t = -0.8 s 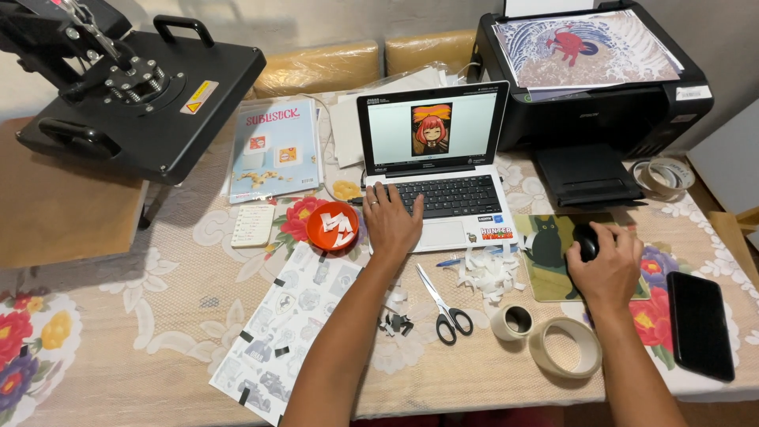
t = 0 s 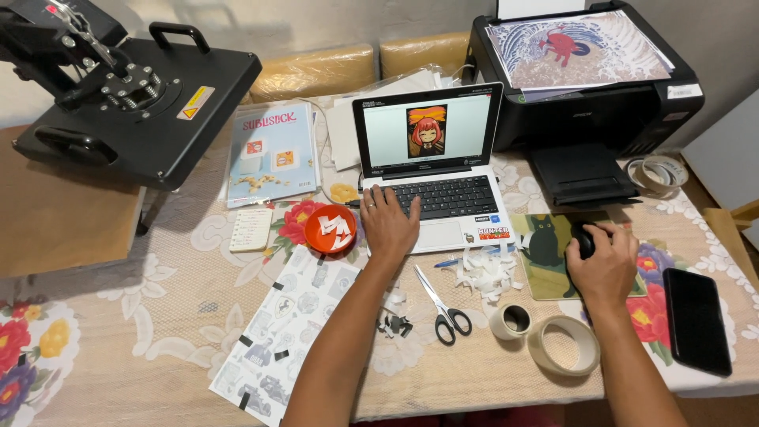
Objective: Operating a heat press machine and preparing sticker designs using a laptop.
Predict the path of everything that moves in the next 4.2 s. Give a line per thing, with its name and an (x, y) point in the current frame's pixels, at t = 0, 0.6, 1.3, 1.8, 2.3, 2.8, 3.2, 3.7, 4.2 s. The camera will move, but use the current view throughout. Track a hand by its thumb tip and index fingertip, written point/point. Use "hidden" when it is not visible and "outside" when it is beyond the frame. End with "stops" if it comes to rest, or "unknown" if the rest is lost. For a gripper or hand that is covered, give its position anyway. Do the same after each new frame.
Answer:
printed sticker sheet with black tape pieces: (288, 333) (288, 333) (288, 333) (288, 333) (288, 333) (288, 333) (284, 326) (262, 352) outside
left hand: (418, 197)/(388, 187) (417, 197)/(387, 188) (417, 197)/(387, 188) (417, 197)/(387, 189) (417, 197)/(387, 189) (412, 197)/(388, 190) (421, 216)/(392, 201) (431, 240)/(402, 213) (429, 233)/(402, 212)

